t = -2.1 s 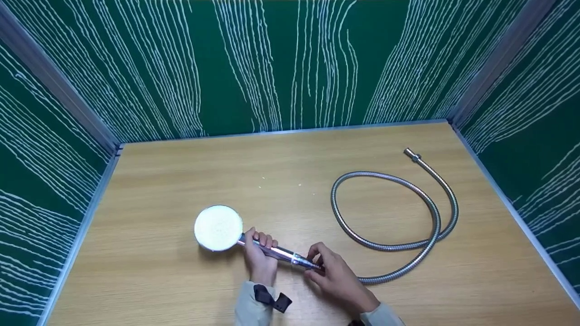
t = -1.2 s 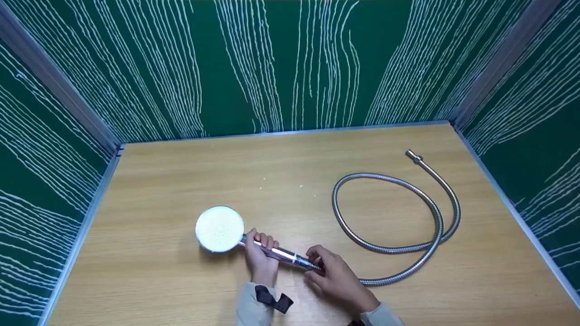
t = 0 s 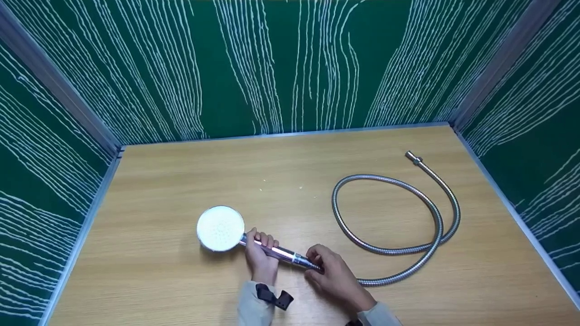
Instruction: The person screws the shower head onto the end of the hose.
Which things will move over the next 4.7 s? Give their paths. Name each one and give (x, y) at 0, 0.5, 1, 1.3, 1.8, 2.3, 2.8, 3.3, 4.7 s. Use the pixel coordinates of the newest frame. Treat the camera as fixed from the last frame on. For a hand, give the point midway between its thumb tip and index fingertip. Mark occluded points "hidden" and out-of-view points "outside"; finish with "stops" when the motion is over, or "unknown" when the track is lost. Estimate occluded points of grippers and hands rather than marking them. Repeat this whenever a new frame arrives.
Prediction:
chrome shower head with white face: (239, 237) (240, 237) (240, 237) (240, 236) (241, 227) (242, 221) stops
left hand: (269, 231) (268, 232) (268, 232) (269, 231) (269, 222) (270, 216) stops
right hand: (318, 264) (318, 265) (317, 264) (317, 261) (313, 252) (313, 244) stops

